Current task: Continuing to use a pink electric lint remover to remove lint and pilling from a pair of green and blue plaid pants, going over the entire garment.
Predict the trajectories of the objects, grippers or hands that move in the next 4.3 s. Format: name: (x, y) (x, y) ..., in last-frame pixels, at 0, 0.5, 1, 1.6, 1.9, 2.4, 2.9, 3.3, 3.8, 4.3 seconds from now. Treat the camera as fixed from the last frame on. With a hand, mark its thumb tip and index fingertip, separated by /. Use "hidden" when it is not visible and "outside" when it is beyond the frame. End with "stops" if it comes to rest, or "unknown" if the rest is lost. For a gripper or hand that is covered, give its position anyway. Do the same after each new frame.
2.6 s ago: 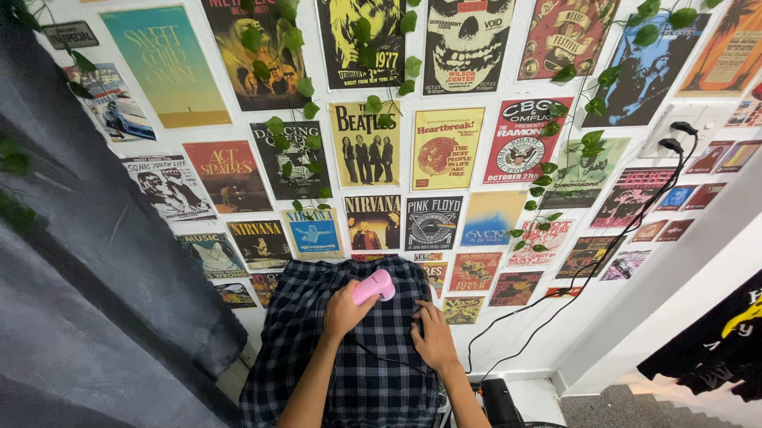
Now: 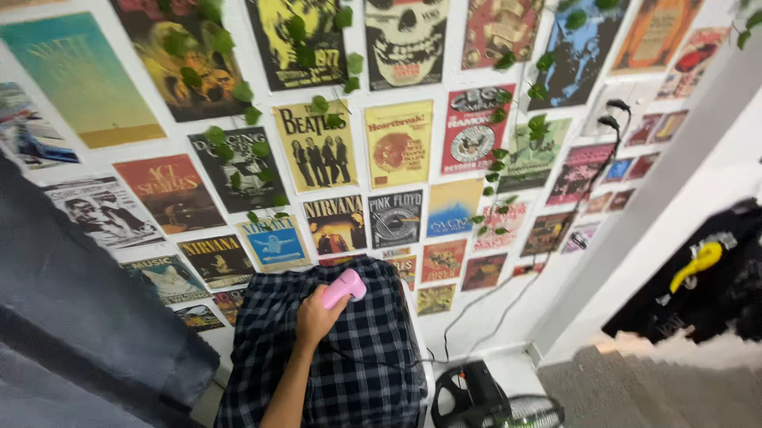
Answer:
pink electric lint remover: (345, 287) (345, 284) (344, 284) (348, 288) (359, 298) (355, 294) (372, 303) (355, 316) (350, 307) (334, 311)
left hand: (349, 303)/(332, 297) (350, 300)/(333, 294) (350, 300)/(333, 296) (356, 301)/(339, 294) (366, 315)/(351, 295) (361, 313)/(349, 294) (374, 324)/(369, 299) (360, 336)/(357, 310) (358, 330)/(349, 305) (344, 333)/(334, 309)

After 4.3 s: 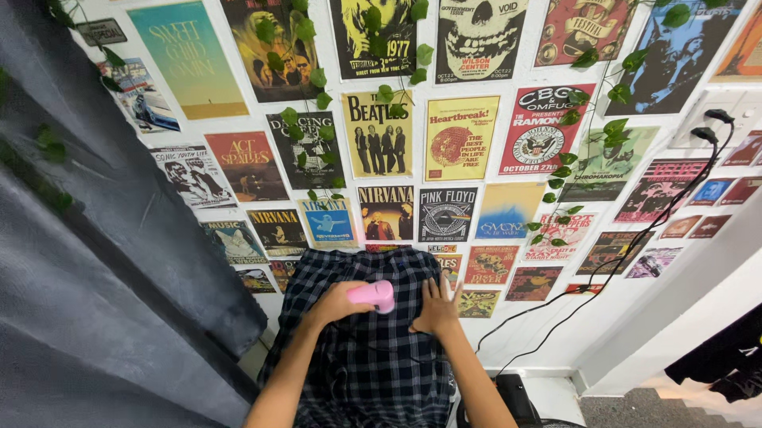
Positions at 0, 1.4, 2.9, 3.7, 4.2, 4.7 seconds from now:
pink electric lint remover: (373, 295) (349, 311) (357, 311) (346, 335) (356, 329) (378, 319)
left hand: (378, 318)/(373, 293) (352, 333)/(349, 307) (360, 330)/(356, 306) (350, 358)/(345, 325) (362, 353)/(351, 324) (381, 343)/(370, 317)
right hand: (410, 331)/(423, 287) (379, 338)/(398, 295) (403, 318)/(395, 294) (405, 321)/(397, 296) (404, 320)/(397, 295) (431, 316)/(413, 294)

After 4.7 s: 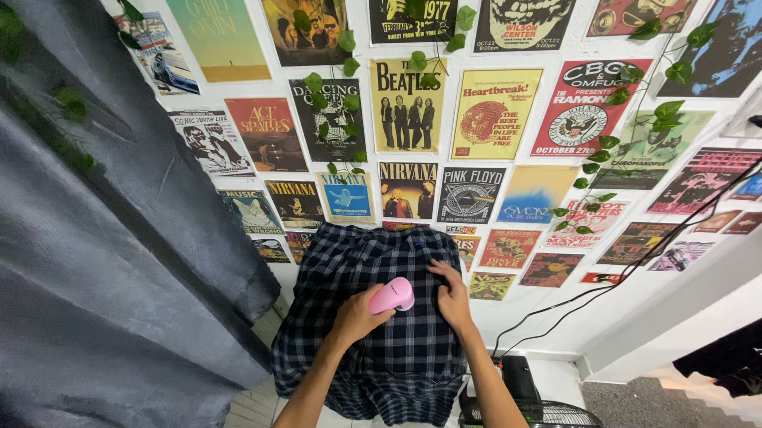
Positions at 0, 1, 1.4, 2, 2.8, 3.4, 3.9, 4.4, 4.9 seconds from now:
pink electric lint remover: (392, 296) (432, 294) (449, 296) (457, 265) (462, 266) (451, 271) (449, 248) (445, 288) (417, 291)
left hand: (394, 320)/(384, 294) (428, 318)/(428, 291) (447, 317)/(449, 288) (453, 283)/(453, 265) (461, 285)/(458, 267) (447, 290)/(448, 270) (449, 269)/(446, 250) (441, 308)/(444, 285) (417, 312)/(415, 288)
right hand: (445, 296)/(428, 274) (429, 351)/(439, 324) (424, 354)/(431, 326) (418, 355)/(431, 325) (415, 357)/(432, 325) (413, 359)/(432, 325) stops

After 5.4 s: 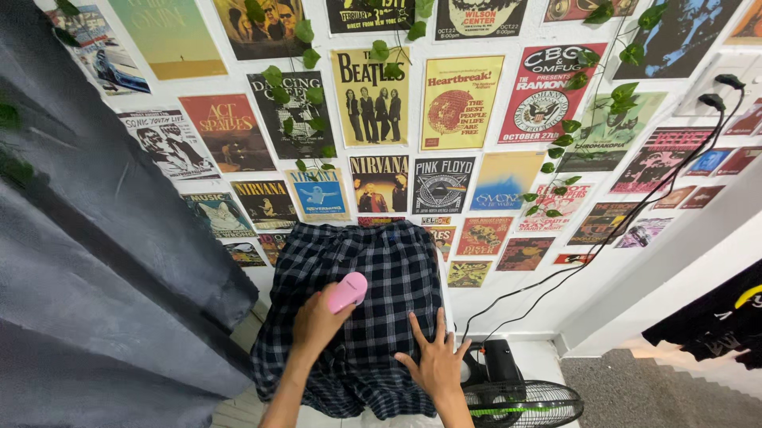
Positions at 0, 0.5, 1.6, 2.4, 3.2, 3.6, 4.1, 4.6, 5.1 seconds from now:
pink electric lint remover: (348, 291) (402, 292) (357, 268) (377, 256) (370, 269) (346, 299) (341, 287) (349, 256) (356, 242)
left hand: (357, 314)/(343, 294) (402, 317)/(394, 290) (365, 287)/(351, 268) (380, 273)/(368, 256) (372, 288)/(363, 265) (347, 316)/(344, 290) (343, 308)/(332, 283) (353, 273)/(342, 255) (359, 259)/(349, 241)
right hand: (394, 359)/(412, 319) (397, 358)/(414, 320) (384, 286)/(386, 264) (391, 280)/(404, 255) (407, 278)/(403, 253) (403, 272)/(403, 253) (378, 284)/(373, 264) (372, 287)/(379, 281) (372, 289)/(380, 277)

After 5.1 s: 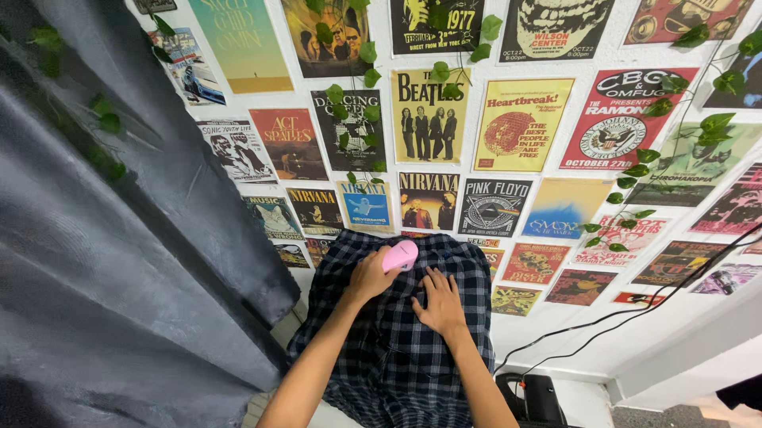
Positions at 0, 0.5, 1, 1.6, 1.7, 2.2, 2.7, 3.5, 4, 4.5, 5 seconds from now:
pink electric lint remover: (400, 256) (383, 292) (388, 291) (417, 274) (416, 273) (427, 272) (444, 268) (447, 271) (450, 273) (448, 276) (430, 279)
left hand: (402, 273)/(393, 254) (384, 310)/(378, 288) (389, 312)/(380, 290) (422, 292)/(407, 273) (420, 293)/(406, 274) (430, 292)/(418, 272) (448, 287)/(435, 264) (450, 289)/(439, 269) (453, 292)/(441, 270) (449, 296)/(438, 273) (430, 301)/(421, 276)
right hand: (413, 305)/(422, 293) (414, 304)/(417, 276) (416, 298)/(432, 273) (435, 300)/(452, 273) (434, 303)/(453, 276) (431, 314)/(468, 273) (433, 314)/(473, 271) stops

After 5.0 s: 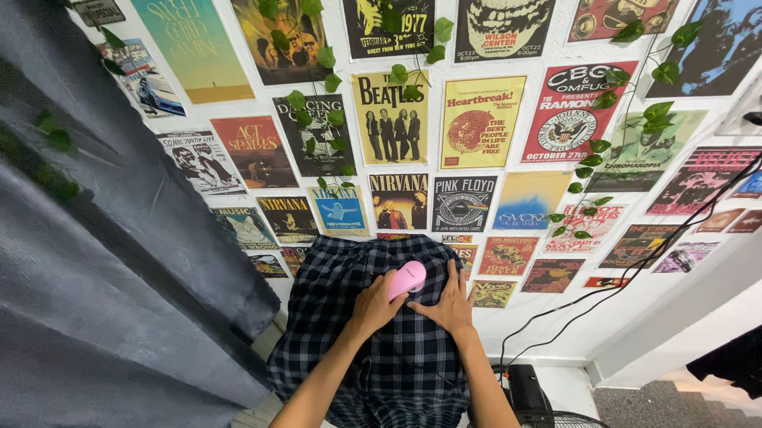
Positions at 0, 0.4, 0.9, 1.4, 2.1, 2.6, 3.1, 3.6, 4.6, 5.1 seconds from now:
pink electric lint remover: (406, 279) (382, 283) (396, 276) (386, 271) (387, 250) (392, 278) (396, 288) (388, 289) (358, 315) (353, 309)
left hand: (407, 301)/(396, 277) (385, 304)/(373, 281) (399, 296)/(384, 275) (392, 291)/(373, 273) (393, 266)/(379, 247) (396, 295)/(384, 273) (399, 309)/(391, 284) (390, 310)/(382, 286) (359, 333)/(352, 309) (354, 333)/(346, 307)
right hand: (410, 311)/(452, 266) (409, 311)/(430, 276) (411, 310)/(424, 281) (421, 306)/(417, 294) (417, 312)/(410, 296) (408, 325)/(418, 277) (410, 331)/(417, 276) (415, 343)/(415, 277) (411, 306)/(416, 281) (385, 313)/(375, 297)

